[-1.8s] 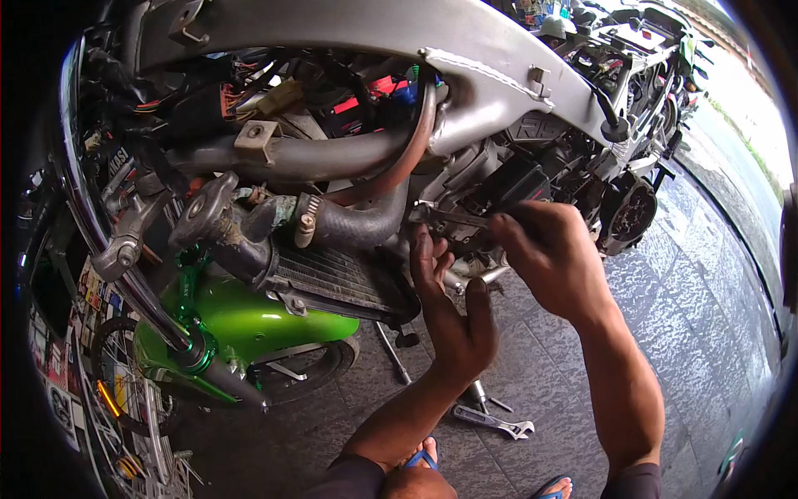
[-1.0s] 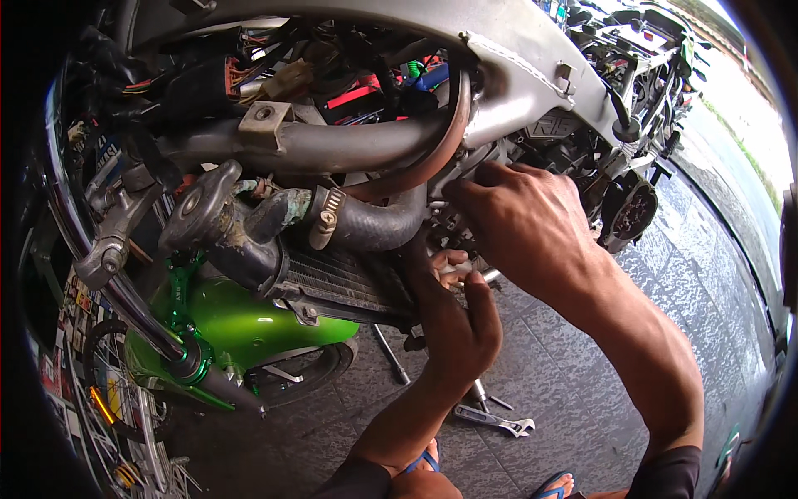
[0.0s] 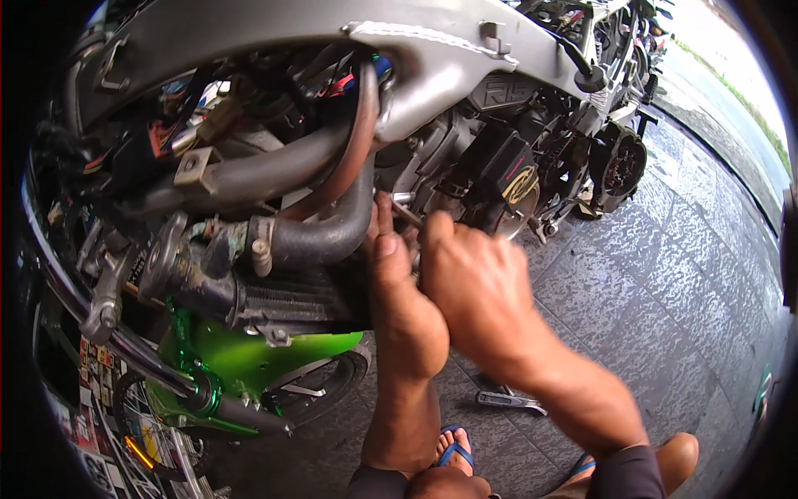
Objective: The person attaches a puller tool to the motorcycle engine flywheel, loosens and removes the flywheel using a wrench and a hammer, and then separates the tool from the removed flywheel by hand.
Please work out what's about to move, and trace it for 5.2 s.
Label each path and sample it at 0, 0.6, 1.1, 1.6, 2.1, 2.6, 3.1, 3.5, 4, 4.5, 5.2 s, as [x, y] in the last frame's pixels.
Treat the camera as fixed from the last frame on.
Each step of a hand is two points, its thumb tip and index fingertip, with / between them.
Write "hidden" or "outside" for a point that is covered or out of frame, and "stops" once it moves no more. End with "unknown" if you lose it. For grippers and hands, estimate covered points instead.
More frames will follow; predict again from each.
small silver combination wrench: [413, 218] hidden hidden hidden [543, 344] [536, 349] stops
cylindrical steel flywheel puller with bolt: [500, 377] [500, 377] [500, 377] [500, 377] [500, 377] [501, 388] [563, 282] [574, 265] [528, 231] [531, 225] [535, 224]
left hand: [342, 240]/[379, 199] [358, 243]/[386, 191] [342, 234]/[379, 189] [366, 249]/[398, 203] [478, 369]/[472, 366] [499, 367]/[489, 367] [542, 272]/[558, 262] [548, 254]/[565, 244] [496, 227]/[523, 213] [516, 216]/[525, 213] [519, 217]/[535, 213]
right hand: [431, 252]/[447, 253] [440, 217]/[448, 218] [412, 210]/[436, 178] [410, 216]/[443, 213] [544, 374]/[544, 373] [497, 398]/[508, 394] [572, 298]/[559, 315] [584, 283]/[577, 290] [547, 240]/[538, 261] [556, 231]/[554, 240] [557, 247]/[557, 242]

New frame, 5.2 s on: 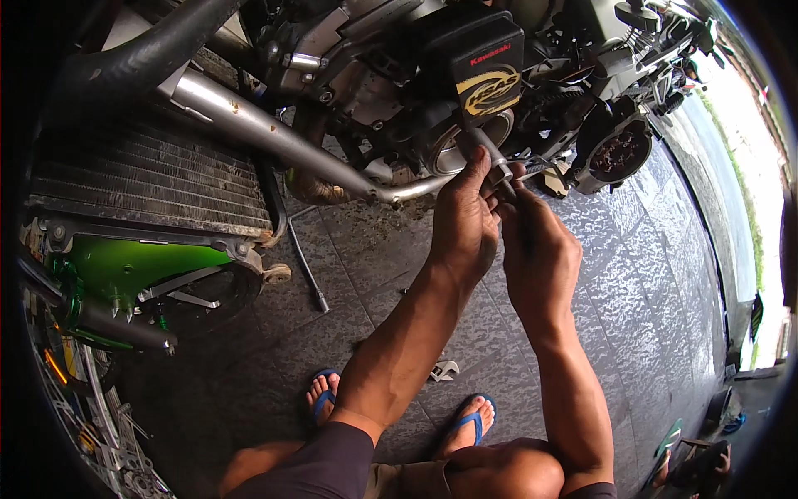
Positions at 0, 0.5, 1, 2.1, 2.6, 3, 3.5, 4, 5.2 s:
cylindrical steel flywheel puller with bolt: [494, 163] [527, 236] [571, 297] [580, 313] [574, 317] [569, 315] [547, 313] [570, 313] [494, 171]
left hand: [475, 149]/[497, 154] [526, 233]/[538, 226] [548, 303]/[561, 274] [545, 299]/[541, 270] [536, 298]/[537, 284] [528, 298]/[529, 287] [496, 260]/[500, 273] [528, 268]/[534, 261] [458, 167]/[497, 166]
right hand: [514, 204]/[515, 198] [559, 254]/[519, 272] [566, 315]/[533, 340] [532, 336]/[533, 329] [548, 331]/[522, 344] [546, 335]/[524, 345] [523, 332]/[521, 327] [538, 329]/[515, 349] [498, 206]/[510, 203]

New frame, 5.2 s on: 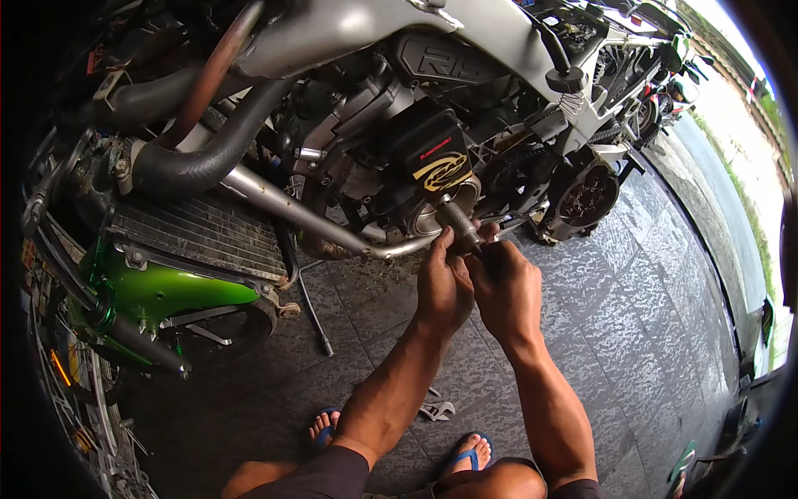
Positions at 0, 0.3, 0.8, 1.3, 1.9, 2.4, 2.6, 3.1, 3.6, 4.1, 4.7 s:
cylindrical steel flywheel puller with bolt: [464, 230] [463, 222] [462, 221] [463, 224] [467, 216] [469, 214] hidden hidden hidden [467, 220] [459, 209]
left hand: [442, 227]/[476, 224] [451, 217]/[473, 213] [449, 218]/[478, 215] [443, 216]/[478, 214] [458, 207]/[476, 205] [465, 210]/[483, 207] [466, 203]/[477, 214] [464, 343]/[449, 366] [483, 376]/[472, 382] [419, 399]/[416, 404] [400, 379]/[397, 383]
right hand: [474, 258]/[487, 255] [475, 249]/[488, 248] [479, 228]/[477, 258] [487, 223]/[473, 255] [484, 220]/[486, 243] [483, 217]/[483, 239] [463, 228]/[472, 205] [463, 201]/[480, 180] [474, 219]/[491, 192] [457, 211]/[467, 219] [447, 226]/[465, 213]

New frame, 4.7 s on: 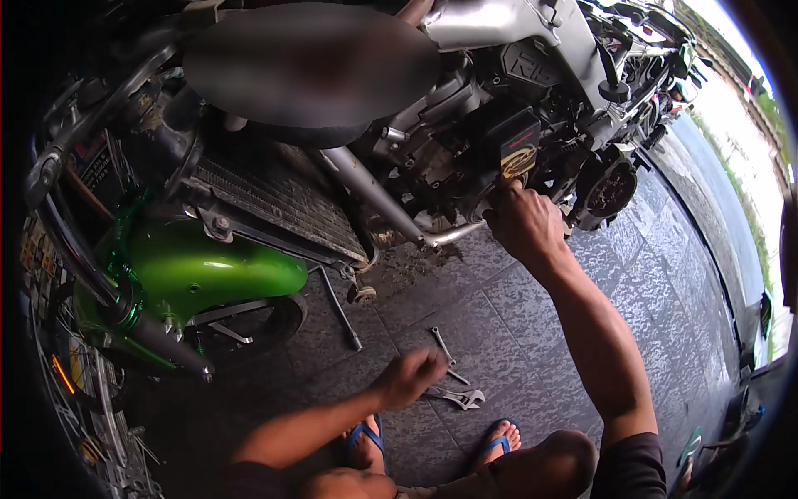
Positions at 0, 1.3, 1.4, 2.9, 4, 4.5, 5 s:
cylindrical steel flywheel puller with bolt: [505, 200] [508, 215] [510, 215] [512, 224] hidden hidden hidden
left hand: [445, 366]/[439, 372] [518, 229]/[537, 233] [519, 231]/[536, 236] [512, 235]/[531, 239] [556, 311]/[546, 322] [374, 491]/[369, 491] unknown
right hand: [495, 215]/[510, 204] [544, 247]/[527, 279] [543, 249]/[526, 278] [566, 163]/[567, 176] [545, 149]/[550, 148] [365, 307]/[376, 293] unknown

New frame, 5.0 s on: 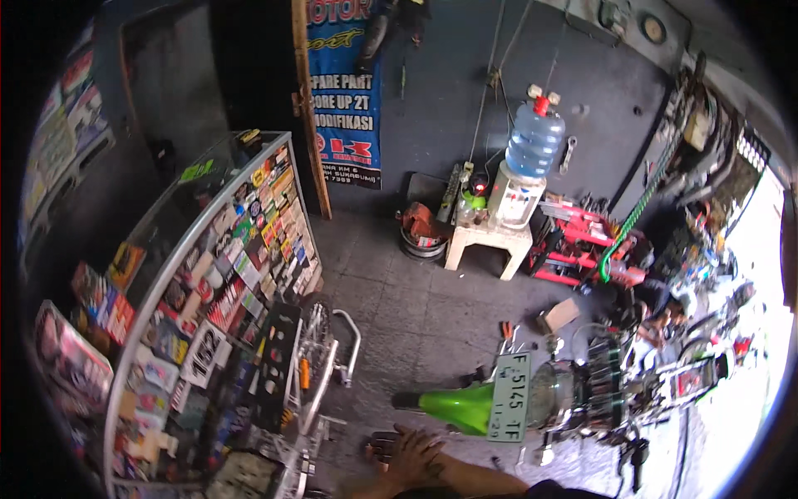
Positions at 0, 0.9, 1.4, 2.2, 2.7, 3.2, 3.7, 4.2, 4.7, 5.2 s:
ball-peen hammer with black handle: hidden hidden hidden hidden [566, 288] [488, 310] [365, 314] [316, 390] [322, 470] outside
left hand: [442, 463]/[441, 441] [339, 343]/[337, 337] [403, 223]/[399, 227] [494, 258]/[491, 258] [490, 250]/[486, 250] [444, 226]/[439, 225] [474, 263]/[470, 263] [433, 361]/[433, 356] [465, 498]/[463, 495] outside
right hand: [397, 443]/[388, 445] [470, 287]/[468, 292] [471, 347]/[469, 351] [563, 280]/[564, 280] [561, 298]/[562, 300] [477, 306]/[469, 316] [369, 306]/[357, 304] [316, 376]/[304, 373] [326, 465]/[316, 459] outside

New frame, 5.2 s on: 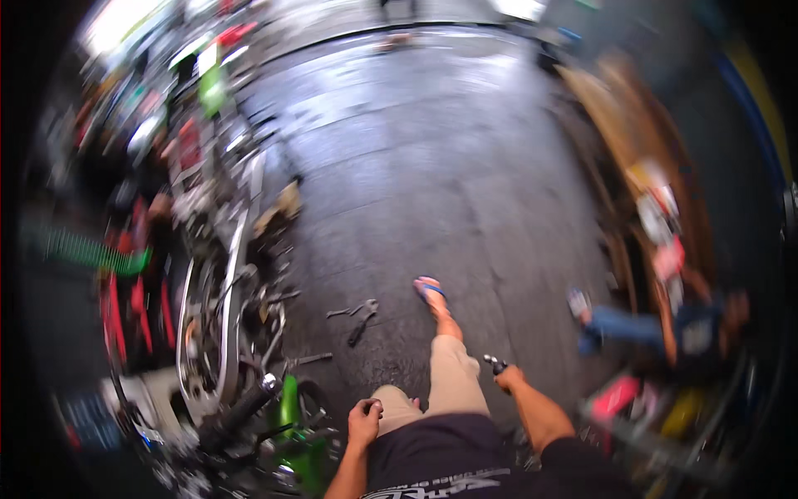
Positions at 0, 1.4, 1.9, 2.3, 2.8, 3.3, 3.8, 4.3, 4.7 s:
adjustable wrench with dark handle: [363, 323] [363, 323] [363, 323] [363, 323] [363, 318] [332, 316] [305, 318] [296, 327] [291, 326]
ball-peen hammer with black handle: [501, 369] [357, 254] stops
right hand: [489, 383]/[504, 382] [362, 256]/[357, 253] [353, 255]/[348, 252] [340, 259]/[338, 257] [373, 289]/[374, 285] [332, 289]/[334, 291] [295, 310]/[294, 315] [287, 312]/[282, 318] [289, 313]/[281, 317]

